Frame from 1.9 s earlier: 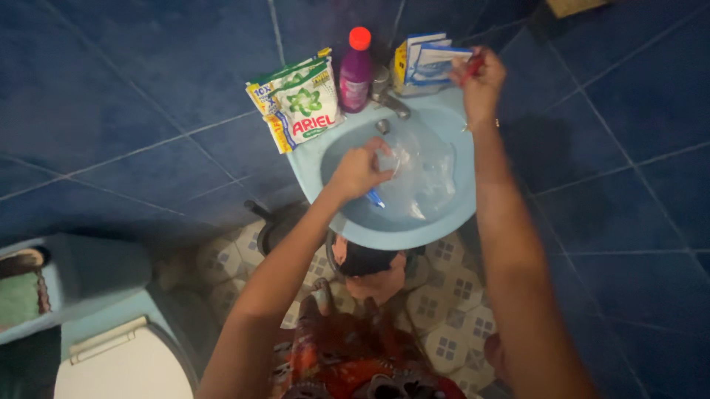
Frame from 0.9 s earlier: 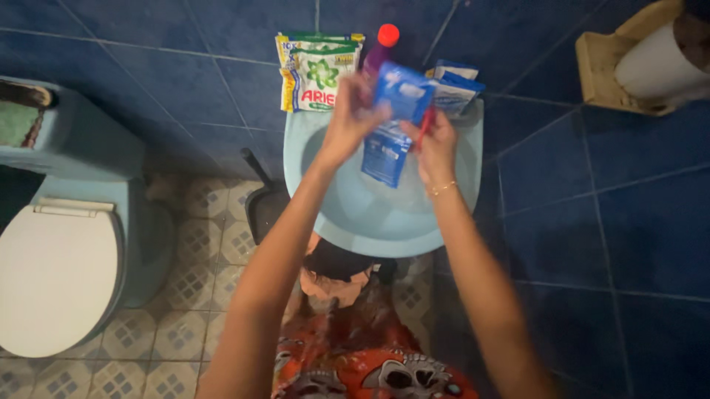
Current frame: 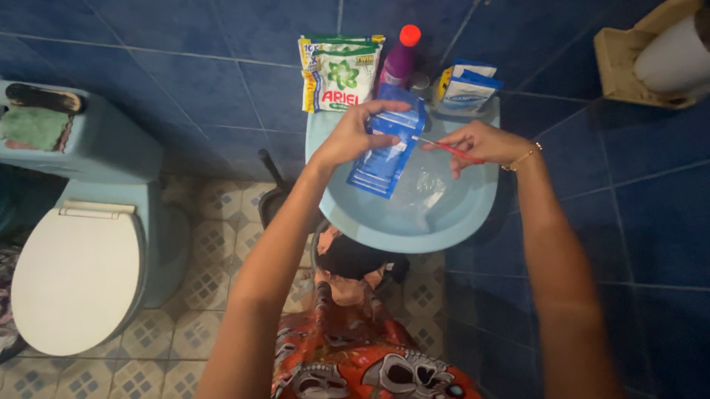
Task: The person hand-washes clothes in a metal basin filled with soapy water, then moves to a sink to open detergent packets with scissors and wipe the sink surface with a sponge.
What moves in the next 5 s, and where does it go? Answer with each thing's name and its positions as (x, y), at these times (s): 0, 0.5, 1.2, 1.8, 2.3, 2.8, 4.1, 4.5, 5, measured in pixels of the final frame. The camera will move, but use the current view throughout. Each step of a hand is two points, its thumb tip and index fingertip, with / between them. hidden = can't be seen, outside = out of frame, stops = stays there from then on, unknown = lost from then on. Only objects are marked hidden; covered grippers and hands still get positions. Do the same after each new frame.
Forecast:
red-handled scissors: (446, 149) (433, 149) (432, 148) (432, 151) (501, 126) (527, 82) (558, 91) (501, 134) (444, 148)
blue sachets: (386, 150) (383, 150) (395, 160) (403, 167) (415, 172) (447, 93) (490, 100) (473, 96) (473, 96)
left hand: (396, 146)/(406, 110) (390, 147)/(404, 111) (404, 152)/(418, 116) (416, 160)/(430, 123) (428, 159)/(441, 133) (467, 76)/(466, 44) (516, 86)/(518, 73) (436, 203)/(452, 180) (412, 154)/(418, 149)
right hand: (447, 169)/(427, 147) (437, 169)/(419, 154) (435, 172)/(427, 157) (434, 174)/(431, 158) (468, 144)/(476, 126) (505, 83)/(511, 80) (523, 96)/(538, 85) (484, 153)/(502, 131) (426, 168)/(447, 154)

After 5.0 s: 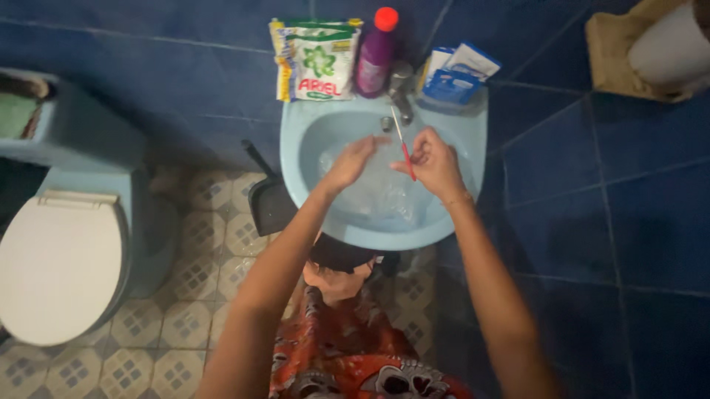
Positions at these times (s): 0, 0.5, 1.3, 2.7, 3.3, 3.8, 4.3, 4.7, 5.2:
red-handled scissors: (404, 146) (365, 147) (600, 101) (575, 68) stops
Ariel detergent packets: (316, 61) (316, 61) (316, 61) (308, 65) outside outside outside outside outside
green sponge: (17, 115) (17, 115) (17, 115) (17, 115) outside outside (2, 81) (227, 32) (276, 114)
left hand: (380, 150)/(389, 144) (358, 136)/(366, 141) (485, 123)/(482, 97) (293, 65)/(277, 50) outside outside outside (12, 69)/outside (261, 90)/(267, 81)
right hand: (391, 165)/(413, 151) (357, 163)/(380, 162) (585, 116)/(605, 95) (299, 93)/(341, 60) (94, 145)/(96, 137) (41, 154)/(45, 144) (79, 99)/(77, 65) (275, 64)/(272, 45) (308, 140)/(298, 111)

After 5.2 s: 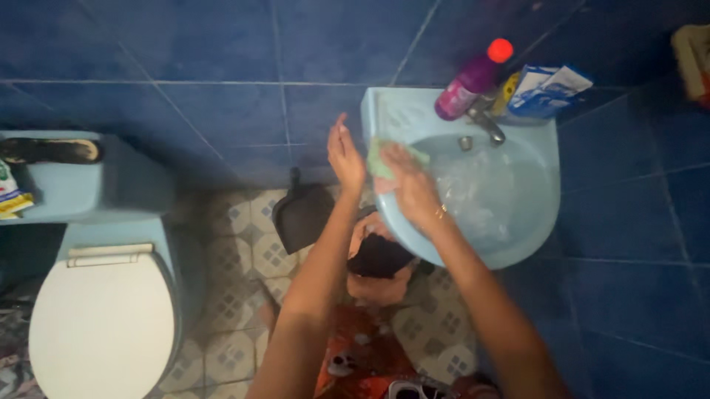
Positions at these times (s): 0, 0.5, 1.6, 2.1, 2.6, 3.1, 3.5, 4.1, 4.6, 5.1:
purple bottle with red cap: (470, 83) (470, 83) (470, 83) (470, 83) (470, 83) (470, 83) (470, 83) (470, 83) (468, 84) (416, 67)
green sponge: (388, 161) (397, 119) (383, 125) (380, 181) (381, 125) (377, 126) (373, 153) (390, 117) (382, 153) (457, 112)
left hand: (343, 127)/(343, 115) (347, 130)/(356, 123) (342, 128)/(352, 120) (342, 126)/(351, 119) (343, 129)/(349, 121) (334, 129)/(341, 118) (334, 131)/(345, 121) (342, 123)/(349, 113) (464, 112)/(447, 71) (431, 91)/(403, 49)
right hand: (394, 174)/(383, 145) (392, 131)/(395, 123) (382, 139)/(378, 127) (381, 188)/(382, 175) (383, 137)/(380, 122) (384, 132)/(381, 126) (385, 157)/(379, 151) (395, 128)/(391, 120) (396, 152)/(397, 139) (432, 134)/(431, 113)

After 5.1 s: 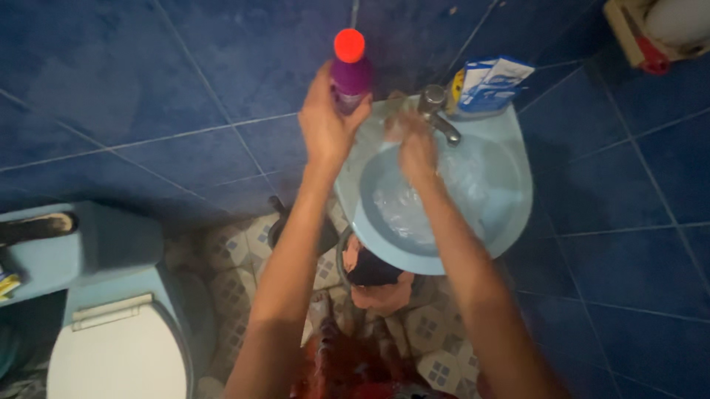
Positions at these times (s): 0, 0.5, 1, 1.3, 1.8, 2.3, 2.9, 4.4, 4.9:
blue sachets: (488, 96) (488, 96) (488, 96) (488, 96) (488, 96) (488, 96) (532, 64) (535, 68) (537, 79)
purple bottle with red cap: (351, 75) (321, 72) (325, 79) (363, 87) (427, 92) (419, 77) stops
green sponge: (397, 114) (350, 166) (350, 151) (397, 104) (470, 179) (549, 154) (513, 134) (523, 120) (547, 169)
clear tub of sachets: (485, 92) (485, 92) (485, 92) (485, 92) (485, 92) (485, 92) (522, 69) (527, 72) (527, 81)
left hand: (370, 97)/(333, 60) (346, 99)/(307, 63) (350, 110)/(313, 75) (378, 121)/(351, 83) (437, 118)/(420, 84) (497, 123)/(498, 110) (524, 95)/(534, 83) (516, 96)/(528, 87) (520, 104)/(521, 101)
right hand: (395, 135)/(392, 114) (358, 188)/(351, 165) (355, 170)/(339, 150) (388, 126)/(385, 110) (485, 176)/(479, 174) (529, 166)/(533, 142) (513, 140)/(506, 128) (495, 124)/(493, 104) (545, 190)/(532, 168)

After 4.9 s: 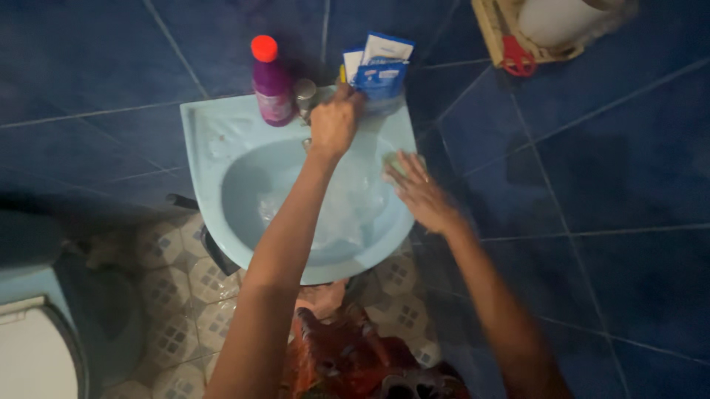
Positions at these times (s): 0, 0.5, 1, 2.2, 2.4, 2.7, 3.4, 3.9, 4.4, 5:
blue sachets: (379, 81) (377, 89) (380, 95) (347, 101) stops
clear plastic bag: (336, 213) (336, 213) (336, 213) (245, 148) (233, 145) (210, 145) (127, 123) (93, 181) (104, 197) (103, 189)
green sponge: (399, 166) (388, 142) (399, 150) (301, 209) (287, 217) (296, 226) (311, 188) (191, 158) (195, 173) (196, 205)
clear tub of sachets: (375, 83) (374, 89) (377, 92) (346, 96) stops
left hand: (357, 106)/(359, 103) (352, 109)/(356, 104) (359, 116)/(358, 112) (198, 134)/(202, 124) (189, 137)/(191, 124) (159, 144)/(157, 126) (77, 150)/(62, 130) (53, 207)/(36, 191) (65, 218)/(55, 206) (64, 213)/(55, 199)
right hand: (400, 187)/(386, 167) (379, 157)/(376, 136) (405, 167)/(405, 138) (306, 223)/(308, 219) (300, 215)/(298, 205) (297, 200)/(300, 191) (304, 185)/(306, 182) (217, 178)/(191, 169) (208, 180)/(194, 177) (208, 212)/(203, 216)

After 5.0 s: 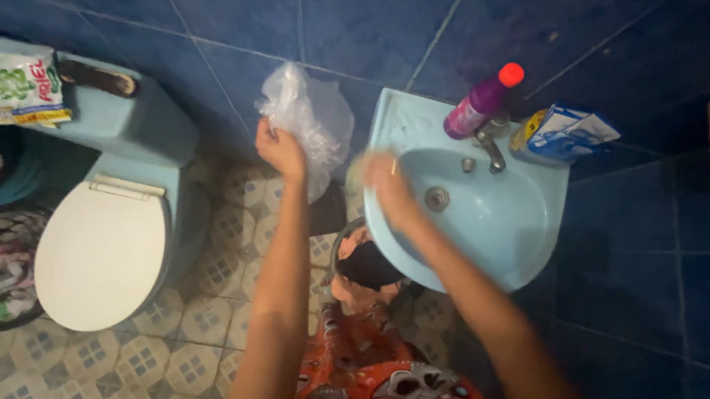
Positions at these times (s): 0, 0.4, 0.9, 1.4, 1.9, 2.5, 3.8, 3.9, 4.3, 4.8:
clear plastic bag: (307, 122) (316, 125) (316, 126) (313, 120) (312, 125) (297, 127) (320, 134) (316, 138) (310, 132) (321, 134)
green sponge: (363, 171) (392, 115) (402, 102) (390, 102) (391, 122) (377, 101) (409, 191) (440, 206) (404, 213) (382, 221)
left hand: (277, 128)/(276, 113) (286, 129)/(284, 114) (288, 131)/(287, 115) (293, 133)/(293, 117) (288, 134)/(285, 118) (272, 135)/(271, 120) (294, 135)/(299, 127) (287, 134)/(291, 126) (282, 129)/(286, 123) (297, 139)/(299, 126)
right hand: (371, 182)/(363, 182) (395, 133)/(388, 117) (397, 112)/(401, 94) (389, 118)/(392, 115) (398, 144)/(387, 120) (376, 128)/(362, 97) (420, 189)/(415, 181) (441, 202)/(438, 195) (406, 211)/(412, 208) (379, 216)/(372, 215)

